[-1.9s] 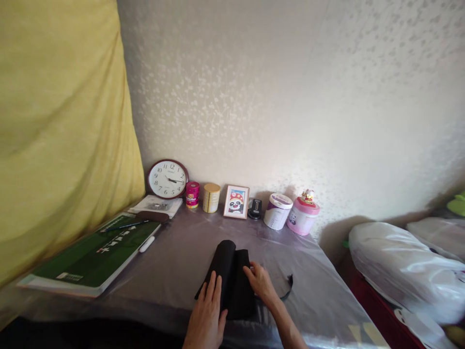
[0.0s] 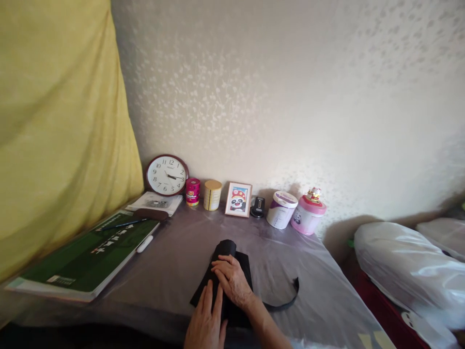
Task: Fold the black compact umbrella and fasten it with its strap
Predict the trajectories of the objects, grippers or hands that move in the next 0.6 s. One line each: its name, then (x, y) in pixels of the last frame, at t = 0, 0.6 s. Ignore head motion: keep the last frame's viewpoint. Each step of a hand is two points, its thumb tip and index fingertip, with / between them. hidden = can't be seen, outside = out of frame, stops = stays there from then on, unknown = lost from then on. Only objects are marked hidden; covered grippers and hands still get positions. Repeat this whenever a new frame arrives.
right hand: (218, 271)/(210, 272) (222, 241)/(218, 245)

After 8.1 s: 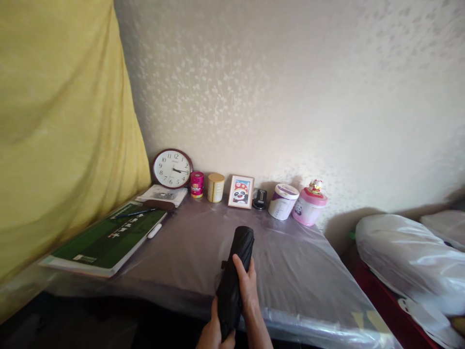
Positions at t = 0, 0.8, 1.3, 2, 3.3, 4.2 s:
black compact umbrella: (235, 279) (235, 277) (234, 274) (225, 269) stops
left hand: (236, 331)/(219, 294) (225, 333)/(217, 283) (220, 315)/(216, 280) (214, 296)/(217, 265) (211, 298)/(214, 271) (194, 310)/(210, 276)
right hand: (237, 257)/(238, 252) (236, 260)/(236, 256) (231, 260)/(235, 256) (228, 259)/(231, 248) (215, 260)/(218, 262) (226, 260)/(217, 255)

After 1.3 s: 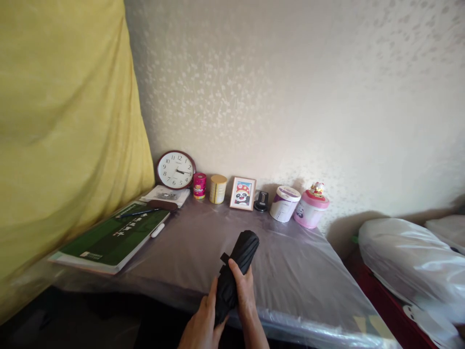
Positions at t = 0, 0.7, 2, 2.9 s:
black compact umbrella: (235, 274) (226, 268) stops
left hand: (221, 315)/(218, 279) (215, 295)/(219, 264) (212, 297)/(215, 271) (196, 309)/(212, 275)
right hand: (232, 260)/(236, 256) (229, 259)/(232, 248) (217, 260)/(219, 262) (227, 260)/(219, 255)

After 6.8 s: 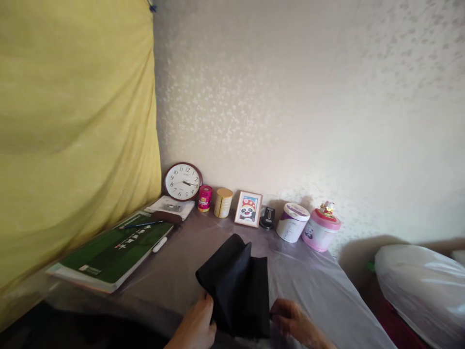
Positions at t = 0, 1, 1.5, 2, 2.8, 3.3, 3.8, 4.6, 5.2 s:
black compact umbrella: (234, 286) (242, 299) (244, 297) (244, 297) (242, 293) (240, 296) (244, 294) (241, 292) (241, 290)
left hand: (212, 323)/(221, 289) (213, 340)/(221, 299) (211, 343)/(226, 304) (219, 344)/(231, 305) unknown
right hand: (275, 318)/(273, 322) (246, 271)/(233, 258) (237, 261)/(232, 261) (230, 267)/(227, 268) (236, 273)/(231, 267) (243, 251)/(238, 254) (276, 286)/(274, 287) (239, 265)/(239, 258) (227, 272)/(228, 266)

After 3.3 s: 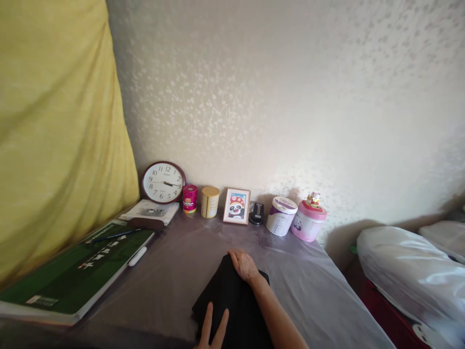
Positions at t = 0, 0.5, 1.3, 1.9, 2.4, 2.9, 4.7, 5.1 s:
right hand: (231, 252)/(226, 256) (267, 285)/(265, 285) (227, 270)/(227, 261) (214, 278)/(215, 271) (214, 295)/(206, 296) (223, 273)/(217, 266) (264, 271)/(259, 283) (255, 262)/(253, 272)

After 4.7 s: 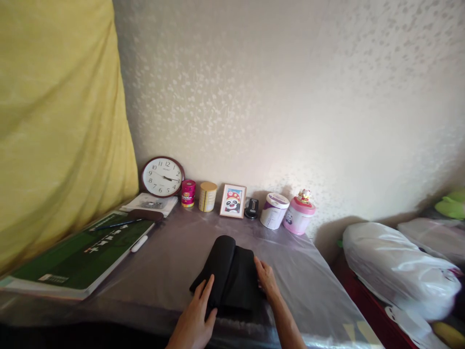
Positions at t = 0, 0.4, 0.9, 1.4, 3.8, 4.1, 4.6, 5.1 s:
left hand: (208, 307)/(212, 274) (210, 312)/(215, 277) (208, 317)/(216, 282) (212, 309)/(213, 287) unknown
right hand: (256, 256)/(252, 267) (249, 249)/(246, 257) (224, 240)/(225, 238) (215, 250)/(212, 247) (250, 252)/(247, 264) (250, 255)/(247, 266) (236, 239)/(234, 244) (219, 242)/(218, 242)

